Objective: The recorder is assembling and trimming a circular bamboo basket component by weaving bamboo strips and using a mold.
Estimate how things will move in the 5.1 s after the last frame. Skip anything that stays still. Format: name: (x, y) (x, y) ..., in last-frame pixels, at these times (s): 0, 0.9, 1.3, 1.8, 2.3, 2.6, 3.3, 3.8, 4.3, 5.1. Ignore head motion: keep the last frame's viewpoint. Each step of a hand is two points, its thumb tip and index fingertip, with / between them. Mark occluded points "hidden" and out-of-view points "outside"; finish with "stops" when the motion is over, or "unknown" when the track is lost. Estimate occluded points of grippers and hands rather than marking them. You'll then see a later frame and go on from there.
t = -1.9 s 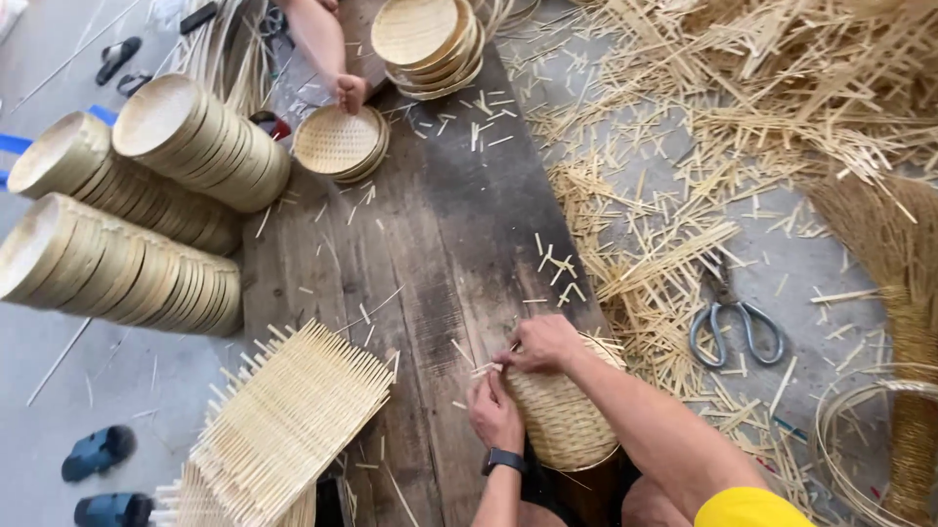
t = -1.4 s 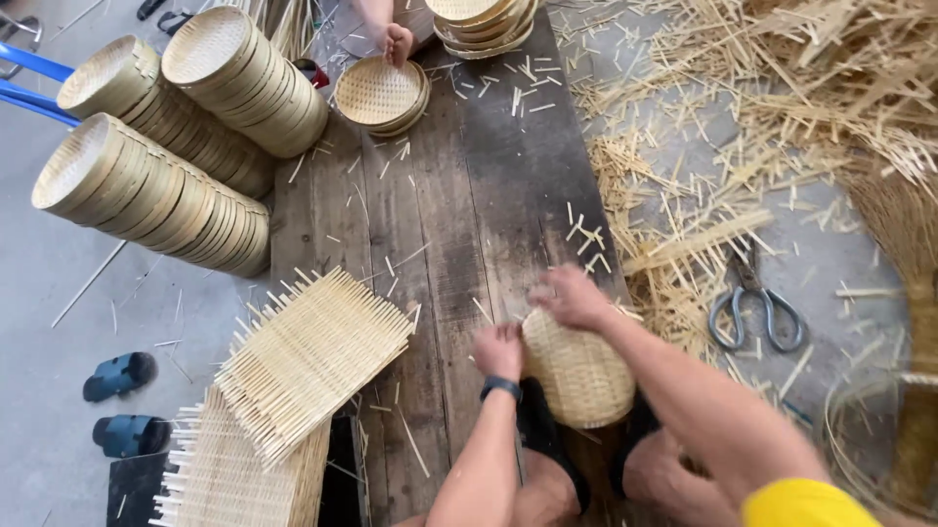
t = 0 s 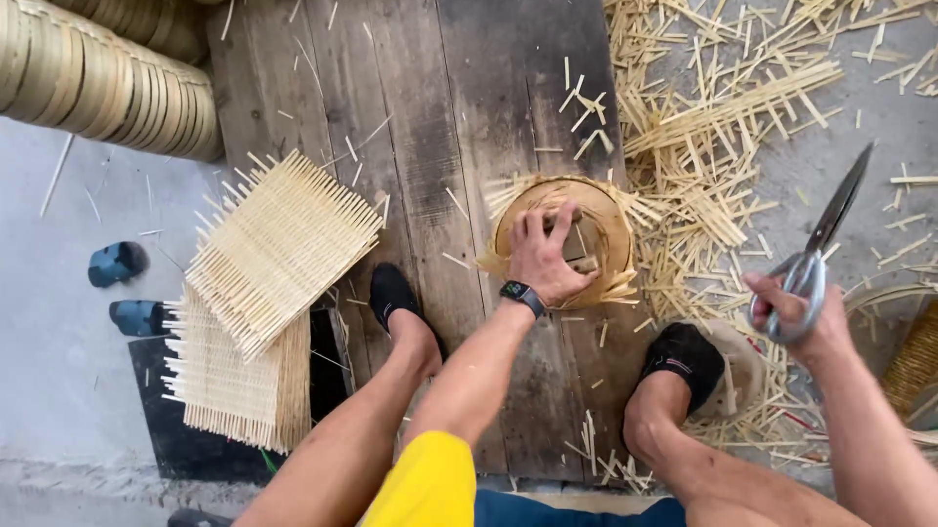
large metal scissors: (811, 256) (668, 224) (664, 223) (666, 220) (697, 225) (688, 218) (706, 233) (673, 232) (665, 225) (653, 224)
round woven bamboo tray: (564, 242) (586, 261) (587, 271) (586, 261) (578, 261) stops
round wooden mold: (567, 240) (589, 259) (592, 268) (591, 262) (581, 261) stops
woven bamboo offcut strip: hidden hidden hidden (598, 206) (627, 219) (623, 221) (658, 238) (646, 257) (709, 246) (719, 271)
left hand: (601, 279)/(567, 199) (611, 283)/(581, 214) (599, 303)/(598, 224) (600, 288)/(556, 218) (573, 301)/(592, 219) (598, 276)/(526, 224) (588, 295)/(552, 216) (626, 265)/(543, 217) (610, 299)/(605, 240) (591, 316)/(599, 233)
right hand: (747, 289)/(760, 288) (677, 248)/(725, 224) (674, 247)/(719, 217) (671, 241)/(718, 215) (707, 236)/(731, 233) (710, 256)/(750, 220) (713, 248)/(733, 248) (694, 254)/(727, 241) (662, 248)/(702, 215) (685, 241)/(709, 215)

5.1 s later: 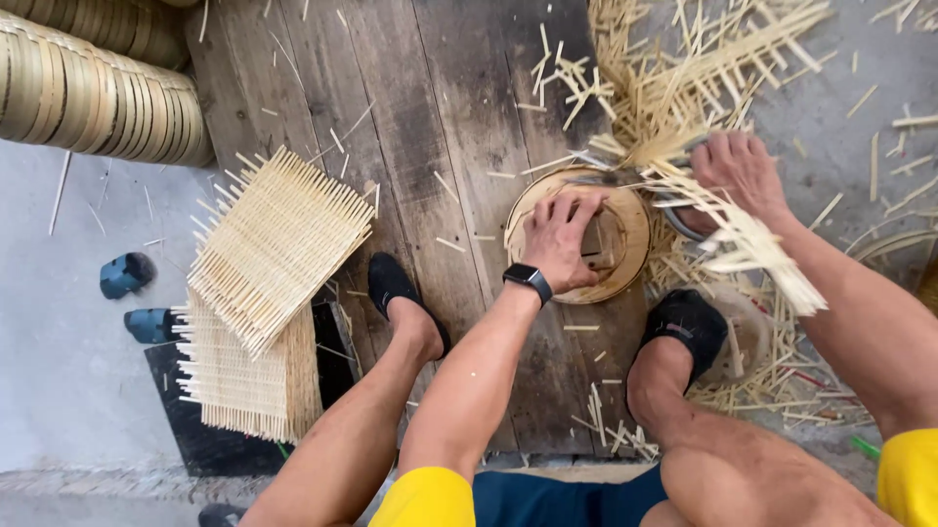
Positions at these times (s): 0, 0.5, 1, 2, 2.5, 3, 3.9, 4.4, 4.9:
large metal scissors: (652, 183) (622, 182) (864, 188) (772, 177) (785, 188) stops
round woven bamboo tray: (577, 234) (576, 246) (558, 241) (557, 242) (586, 260) (591, 250) (567, 250) (586, 226) (565, 258)
round wooden mold: (582, 236) (579, 248) (558, 245) (553, 245) (582, 265) (587, 251) (592, 253) (614, 239) (687, 238)
woven bamboo offcut strip: (725, 227) (657, 247) (669, 250) hidden hidden hidden hidden hidden hidden
left hand: (594, 285)/(596, 198) (594, 275)/(611, 230) (550, 209)/(530, 203) (529, 174)/(526, 169) (602, 192)/(593, 188) (528, 234)/(519, 234) (544, 263)/(535, 247) (541, 239)/(545, 210) (501, 241)/(499, 245)
right hand: (690, 198)/(715, 168) (698, 199)/(701, 159) (841, 215)/(882, 222) (759, 229)/(794, 203) (648, 237)/(655, 243) (656, 260)/(653, 265) (611, 305)/(662, 212) (586, 283)/(645, 206) (704, 270)/(726, 205)

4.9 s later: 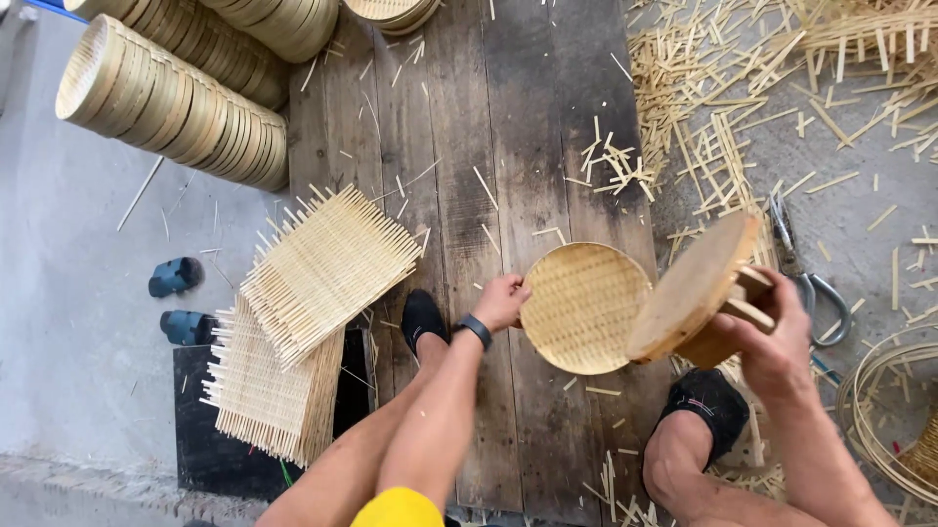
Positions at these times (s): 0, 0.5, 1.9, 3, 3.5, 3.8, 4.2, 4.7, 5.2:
round wooden mold: (706, 296) (728, 321) (600, 267) hidden hidden hidden hidden hidden hidden
woven bamboo mat: (331, 274) (331, 274) (332, 252) (593, 264) (603, 256) stops
thin bamboo hoop: hidden hidden hidden hidden hidden hidden outside (732, 395) (610, 228)
left hand: (530, 283)/(526, 287) (520, 90)/(542, 96) (363, 296)/(341, 288) (536, 281)/(500, 253) (531, 276)/(524, 262) (516, 261)/(483, 244) (528, 210)/(515, 195) (585, 202)/(599, 292) (479, 233)/(525, 235)
right hand: (721, 320)/(744, 268) (742, 340)/(781, 296) (695, 309)/(680, 314) (656, 272)/(660, 262) (744, 267)/(766, 254) outside outside (641, 287)/(621, 279) (741, 177)/(719, 209)

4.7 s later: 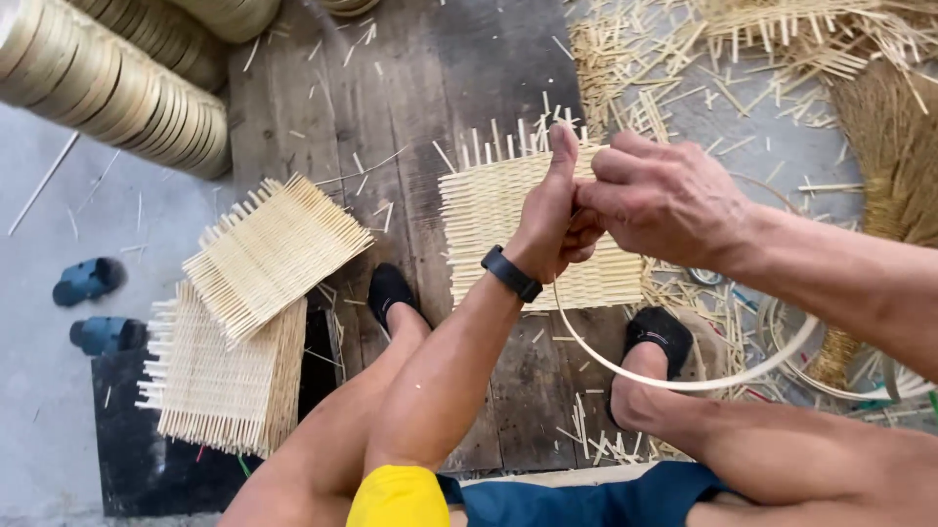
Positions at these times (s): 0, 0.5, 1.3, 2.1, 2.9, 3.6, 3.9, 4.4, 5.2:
woven bamboo mat: (535, 227) (535, 227) (535, 227) (535, 227) (535, 227) (535, 227) (547, 193) (552, 187) (541, 232)
thin bamboo hoop: (686, 278) (567, 161) (577, 233) (546, 226) (551, 230) (551, 231) (552, 212) (554, 201) (541, 232)
left hand: (552, 128)/(567, 213) (444, 178)/(488, 178) (510, 163)/(501, 187) (479, 227)/(474, 228) (488, 243)/(479, 239) (485, 246)/(477, 243) (506, 165)/(500, 172) (526, 156)/(525, 156) (521, 167)/(515, 187)
right hand: (603, 203)/(586, 197) (673, 102)/(653, 138) (646, 153)/(684, 186) (611, 209)/(608, 193) (610, 205)/(614, 198) (607, 204)/(611, 194) (516, 278)/(514, 214) (527, 243)/(525, 223) (562, 163)/(579, 166)

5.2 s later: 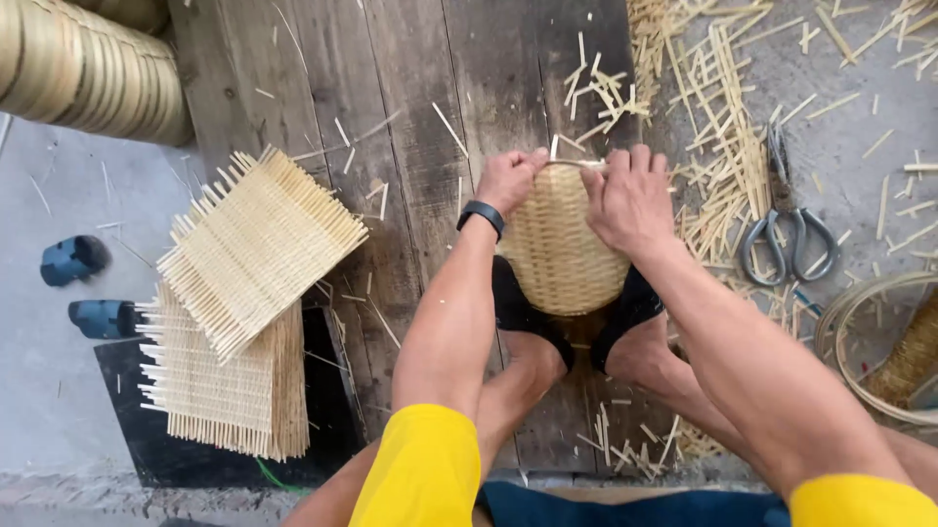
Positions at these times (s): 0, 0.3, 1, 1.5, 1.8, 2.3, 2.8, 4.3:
large metal scissors: (783, 202) (783, 202) (783, 202) (783, 202) (783, 202) (783, 202) (760, 246) (710, 264)
round wooden mold: hidden hidden hidden hidden hidden (523, 230) (561, 262) (584, 226)
woven bamboo mat: (564, 239) (570, 232) (568, 236) (569, 239) (553, 226) (524, 231) (559, 262) (588, 222)
thin bamboo hoop: (564, 237) (570, 232) (568, 233) (569, 237) (553, 225) (527, 236) (558, 266) (587, 226)
left hand: (544, 149)/(535, 170) (549, 142)/(541, 166) (544, 165)/(530, 175) (518, 160)/(522, 176) (536, 185)/(513, 184) (534, 299)/(542, 284) (586, 297)/(565, 220) (612, 262)/(610, 211)
right hand: (596, 160)/(618, 157) (599, 136)/(611, 170) (566, 147)/(580, 148) (562, 131)/(565, 145) (865, 178)/(691, 147) outside (737, 305)/(788, 273) (681, 275)/(690, 288)

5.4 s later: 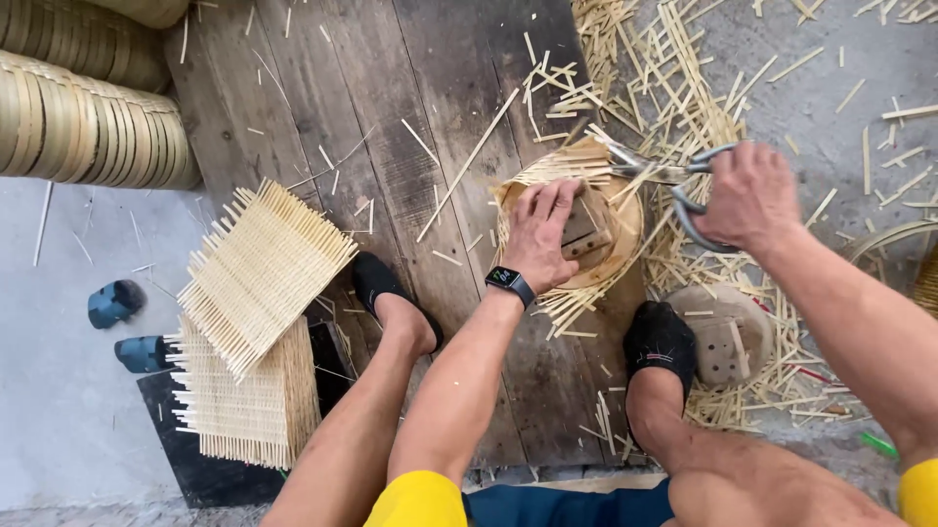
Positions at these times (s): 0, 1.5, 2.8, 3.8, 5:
large metal scissors: (660, 173) (670, 163) (666, 168) (663, 166) (791, 113)
round wooden mold: (579, 220) (568, 205) (567, 211) (591, 218) (589, 236)
woven bamboo mat: (572, 222) (560, 205) (567, 211) (588, 219) (589, 204)
thin bamboo hoop: (575, 220) (565, 208) (567, 211) (588, 219) (589, 199)
left hand: (572, 260)/(576, 176) (577, 252)/(559, 171) (583, 258)/(566, 167) (591, 249)/(599, 174) (560, 215)/(565, 185)
right hand: (688, 198)/(733, 167) (721, 180)/(742, 182) (711, 181)/(727, 181) (676, 198)/(729, 159) (616, 207)/(606, 185)

